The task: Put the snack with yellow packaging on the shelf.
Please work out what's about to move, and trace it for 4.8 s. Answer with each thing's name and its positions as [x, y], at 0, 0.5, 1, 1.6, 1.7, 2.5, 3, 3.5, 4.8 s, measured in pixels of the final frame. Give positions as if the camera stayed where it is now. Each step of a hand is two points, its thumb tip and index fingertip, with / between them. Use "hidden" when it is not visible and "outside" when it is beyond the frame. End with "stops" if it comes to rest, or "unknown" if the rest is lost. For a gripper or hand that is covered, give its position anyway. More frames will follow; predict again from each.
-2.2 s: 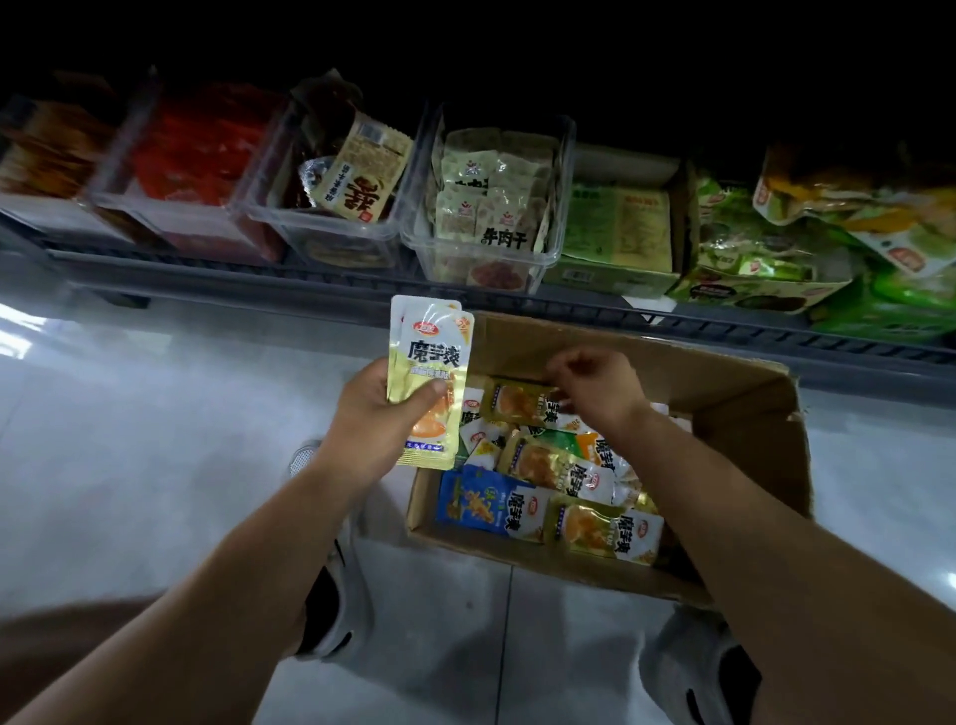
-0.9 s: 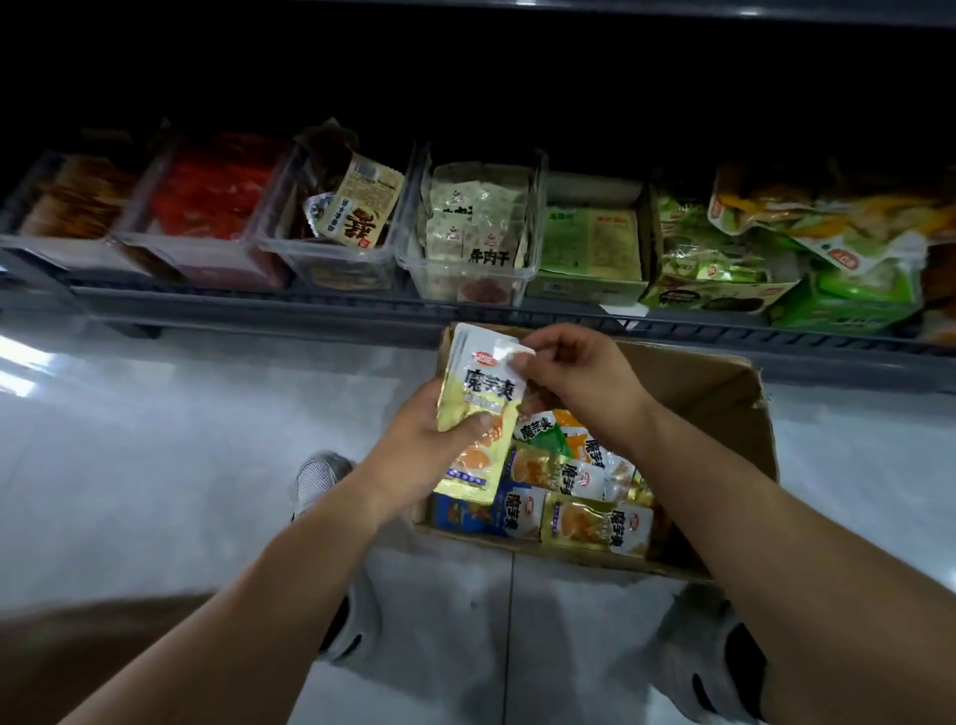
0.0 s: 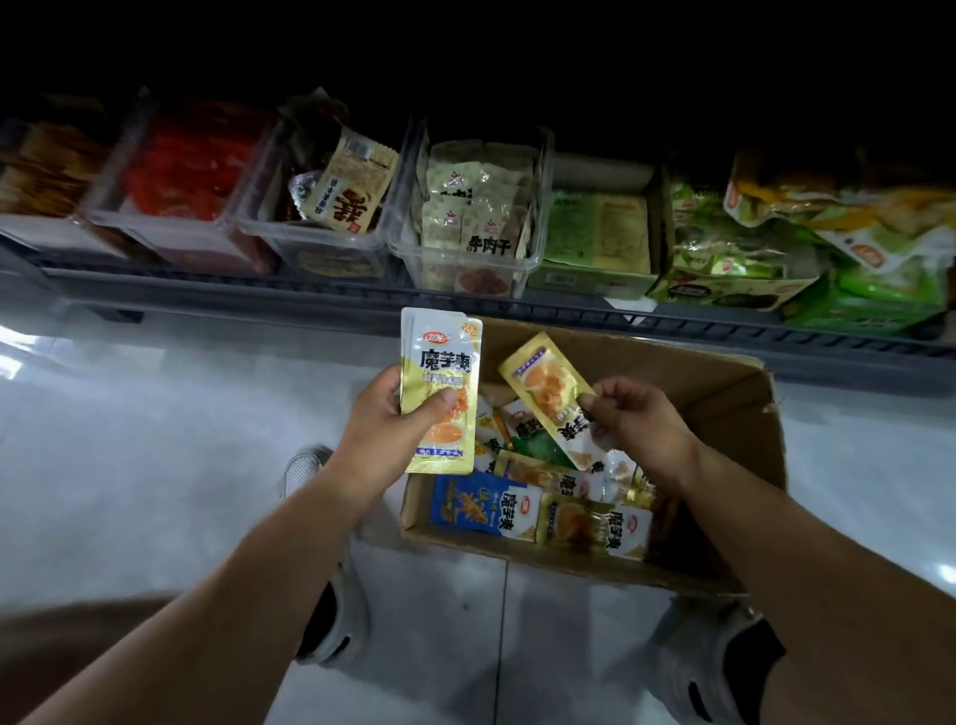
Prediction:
bunch of yellow snack packets: [424, 390] [427, 404] [473, 424] [418, 393] [416, 393] [423, 395] [443, 406] [574, 353] hidden
yellow snack packet: [441, 392] [449, 409] [490, 432] [427, 396] [425, 398] [431, 398] hidden hidden hidden
yellow snack packet: [556, 398] [561, 430] [532, 453] [462, 387] [460, 390] [463, 398] [487, 412] [604, 377] hidden
yellow snack packet: [595, 526] [595, 526] [595, 526] [595, 526] [595, 526] [585, 486] [596, 328] [657, 317] hidden
left hand: [452, 394]/[445, 371] [460, 415]/[457, 391] [511, 452]/[509, 426] [459, 409]/[457, 381] [456, 413]/[456, 386] [457, 413]/[457, 388] [491, 424]/[484, 402] [652, 342]/[629, 294] outside
right hand: [582, 402]/[587, 407] [594, 432]/[569, 410] [545, 409]/[554, 346] [592, 463]/[585, 456] [587, 505]/[580, 493] [598, 461]/[598, 456] [636, 357]/[632, 352] [677, 314]/[645, 362] unknown

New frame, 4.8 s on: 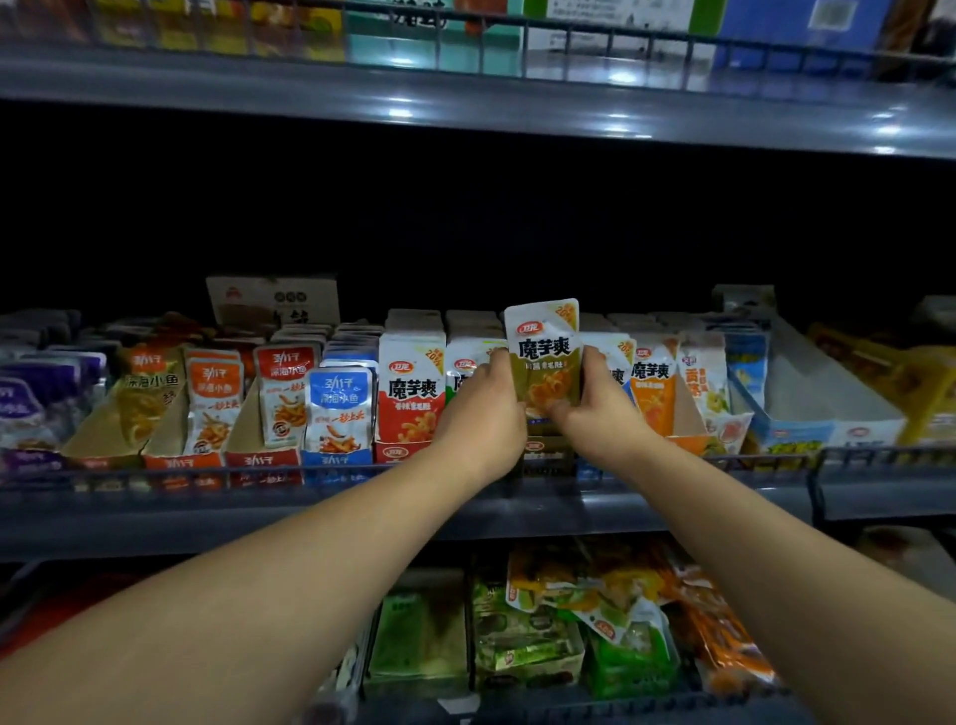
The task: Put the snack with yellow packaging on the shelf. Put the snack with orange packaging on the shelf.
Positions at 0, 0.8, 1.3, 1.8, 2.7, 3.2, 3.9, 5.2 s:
yellow snack packet: [544, 363] [553, 368] [553, 366] [543, 393] [533, 392] hidden hidden hidden
left hand: [520, 401]/[512, 360] [522, 393]/[507, 350] [505, 400]/[510, 333] [524, 430]/[504, 422] [478, 502]/[481, 461] outside outside outside
right hand: [544, 402]/[555, 355] [559, 381]/[565, 332] [554, 389]/[571, 321] [552, 387]/[546, 329] [552, 439]/[555, 411] outside outside outside

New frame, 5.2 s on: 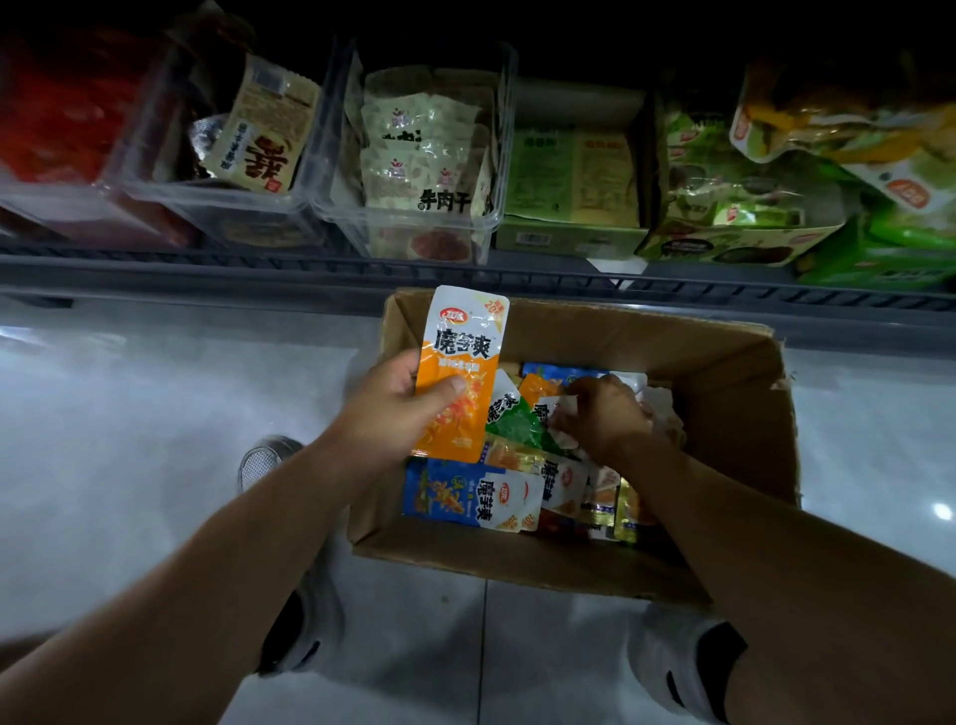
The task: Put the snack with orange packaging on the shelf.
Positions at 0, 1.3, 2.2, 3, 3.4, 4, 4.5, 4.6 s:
orange snack packet: [459, 374] [410, 365] [413, 365] hidden hidden hidden hidden hidden
orange snack packet: [553, 407] [449, 365] [449, 381] [406, 362] [402, 359] [472, 361] hidden hidden
orange snack packet: hidden [566, 421] [600, 385] [450, 385] [447, 377] [507, 406] hidden hidden
orange snack packet: hidden hidden hidden hidden [627, 474] [625, 437] [700, 451] [862, 386]
left hand: [458, 375]/[464, 360] [449, 363]/[456, 349] [448, 372]/[464, 359] [446, 396]/[451, 375] [440, 385]/[443, 357] [509, 396]/[521, 382] [628, 360]/[644, 311] [754, 268]/[755, 222]
right hand: [551, 415]/[563, 397] [587, 439]/[591, 432] [637, 357]/[621, 356] [610, 424]/[607, 421] [603, 467]/[609, 457] [649, 301]/[632, 304] [734, 468]/[738, 406] [832, 450]/[846, 289]

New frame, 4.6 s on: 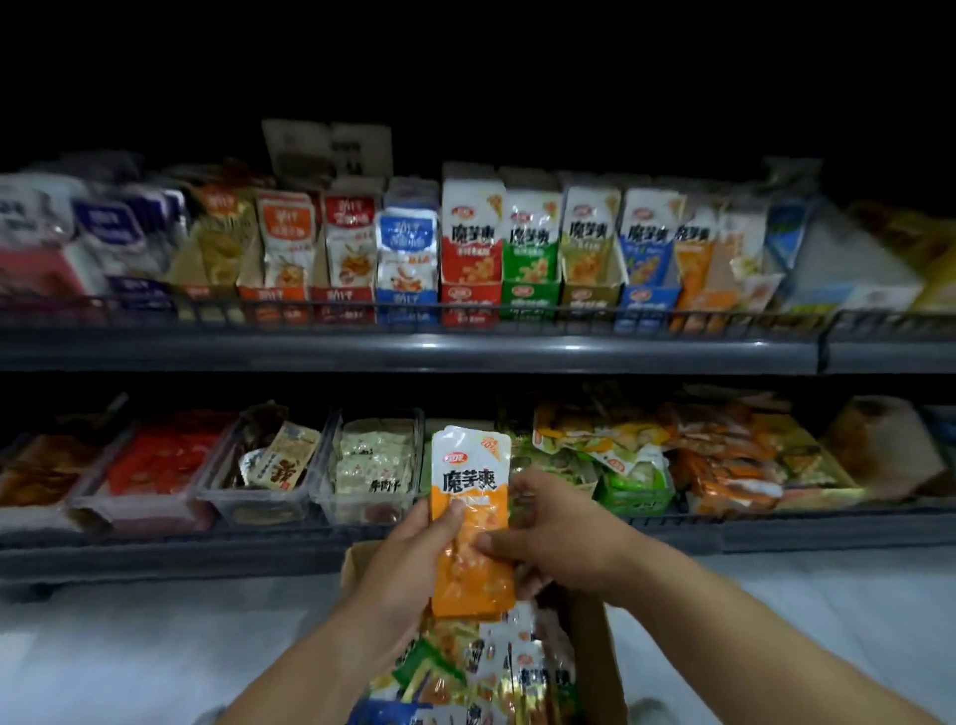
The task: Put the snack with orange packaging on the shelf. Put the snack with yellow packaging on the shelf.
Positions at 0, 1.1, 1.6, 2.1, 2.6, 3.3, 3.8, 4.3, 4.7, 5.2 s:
orange snack packet: [471, 522] [747, 221] [725, 250] [702, 251] [719, 246] hidden hidden hidden hidden hidden
yellow snack packet: hidden hidden hidden hidden hidden [526, 697] [529, 688] [483, 637] [379, 587] [366, 593]
yellow snack packet: hidden hidden hidden hidden hidden hidden hidden [491, 668] [491, 668] [508, 689]
left hand: [460, 501]/[471, 490] [716, 238]/[709, 216] [696, 268]/[678, 230] [688, 284]/[669, 272] [647, 327]/[643, 292] [363, 606]/[347, 586] [372, 628]/[360, 605] [376, 625]/[363, 589] [379, 587]/[383, 576] [365, 592]/[372, 582]
right hand: [477, 541]/[488, 505] [752, 221]/[757, 196] [727, 245]/[769, 183] [703, 245]/[724, 189] [707, 309]/[709, 292] [513, 640]/[509, 626] [534, 667]/[521, 634] [494, 601]/[490, 610] [447, 564]/[445, 556] [503, 669]/[506, 626]

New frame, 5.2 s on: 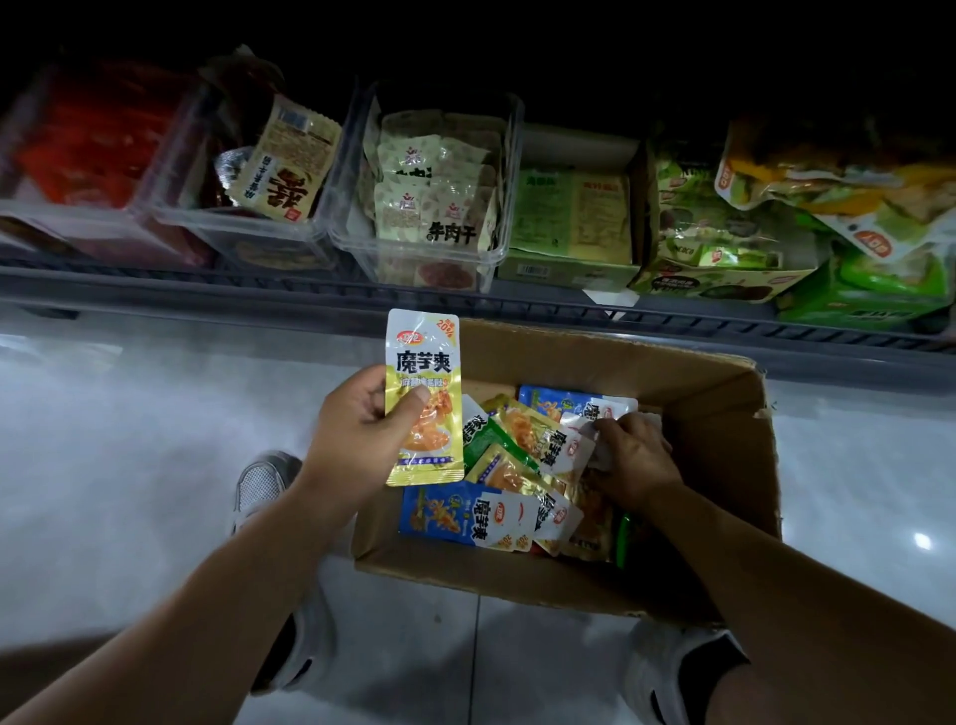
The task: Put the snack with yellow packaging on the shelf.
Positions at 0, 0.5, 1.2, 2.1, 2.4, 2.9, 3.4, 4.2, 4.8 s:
yellow snack packet: [423, 398] [432, 401] [389, 400] [383, 399] [414, 414] hidden hidden hidden hidden
yellow snack packet: [593, 501] [609, 465] [430, 428] [422, 421] [443, 438] [409, 419] [404, 405] hidden hidden
yellow snack packet: [539, 438] [539, 438] [539, 438] [563, 404] [501, 444] [449, 419] [442, 411] [443, 428] [413, 416]
yellow snack packet: hidden hidden hidden [571, 493] [571, 493] [571, 493] [563, 482] [516, 454] [456, 437]
left hand: [422, 392]/[432, 381] [430, 394]/[439, 380] [431, 411]/[429, 387] [424, 406]/[421, 387] [448, 422]/[455, 402] [439, 420]/[438, 392] [432, 421]/[433, 398] [441, 420]/[444, 385] [445, 429]/[438, 396]
right hand: [586, 474]/[594, 428] [615, 421]/[603, 419] [553, 374]/[547, 381] [606, 362]/[597, 368] [518, 390]/[514, 385] [577, 375]/[566, 375] [579, 447]/[569, 423] [526, 390]/[534, 378] [478, 382]/[504, 380]

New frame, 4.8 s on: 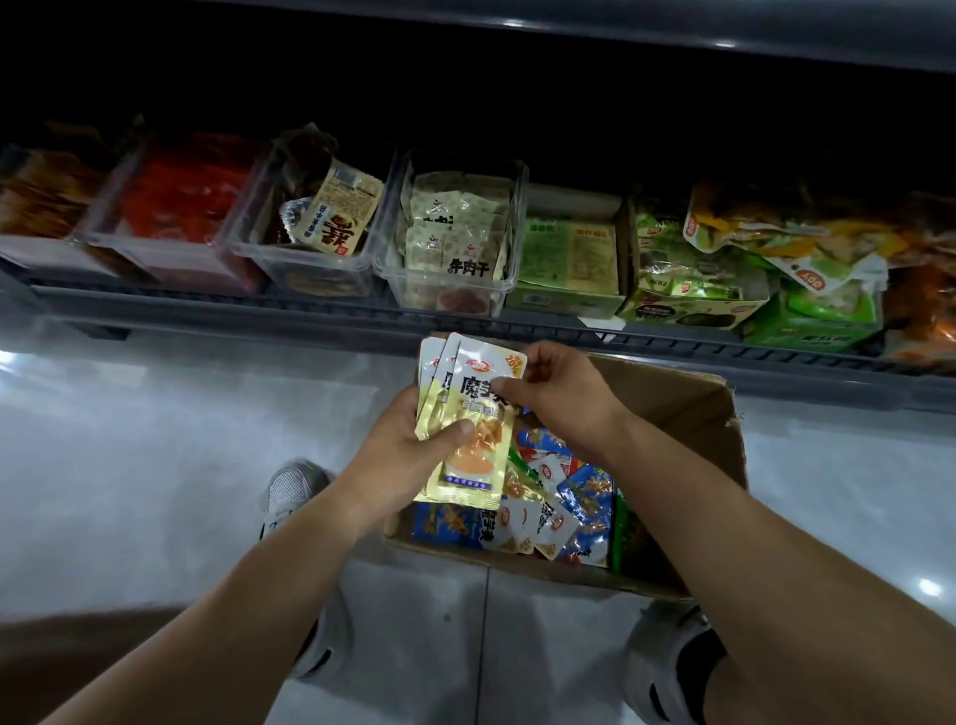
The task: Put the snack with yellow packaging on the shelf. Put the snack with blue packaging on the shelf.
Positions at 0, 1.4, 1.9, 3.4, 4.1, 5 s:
yellow snack packet: [478, 422] [485, 414] [648, 488] hidden hidden hidden
yellow snack packet: [535, 502] [641, 414] [713, 477] outside outside outside
left hand: [466, 421]/[460, 395] [491, 397]/[474, 385] [693, 496]/[614, 406] outside outside outside
right hand: [494, 383]/[515, 381] [676, 379]/[652, 354] [680, 363]/[702, 265] outside outside outside

